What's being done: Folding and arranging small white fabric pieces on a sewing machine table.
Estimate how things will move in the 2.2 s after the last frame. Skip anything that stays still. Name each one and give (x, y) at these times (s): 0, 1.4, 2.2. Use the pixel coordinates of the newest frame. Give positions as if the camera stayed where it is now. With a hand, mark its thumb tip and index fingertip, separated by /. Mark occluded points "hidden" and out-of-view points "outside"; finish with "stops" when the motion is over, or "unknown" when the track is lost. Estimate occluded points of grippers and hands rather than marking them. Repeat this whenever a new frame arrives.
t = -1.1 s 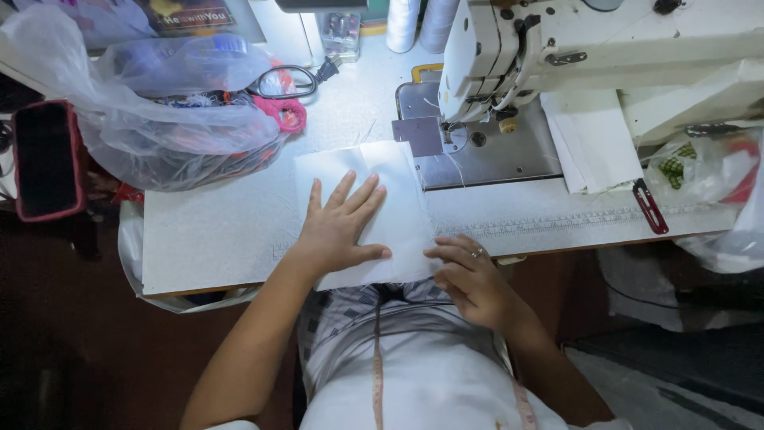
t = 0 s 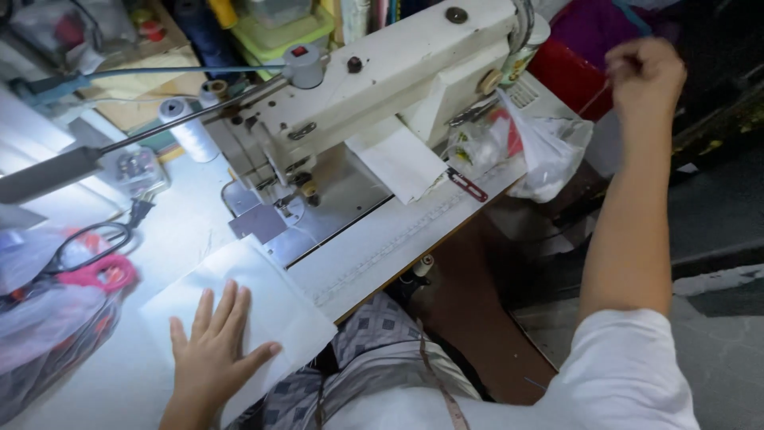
small white fabric piece: (398, 159) (392, 157) (257, 330)
left hand: (279, 347)/(244, 289) (285, 345)/(247, 286) (257, 333)/(246, 288)
right hand: (619, 63)/(608, 57) (376, 180)/(385, 149) (255, 280)/(253, 279)

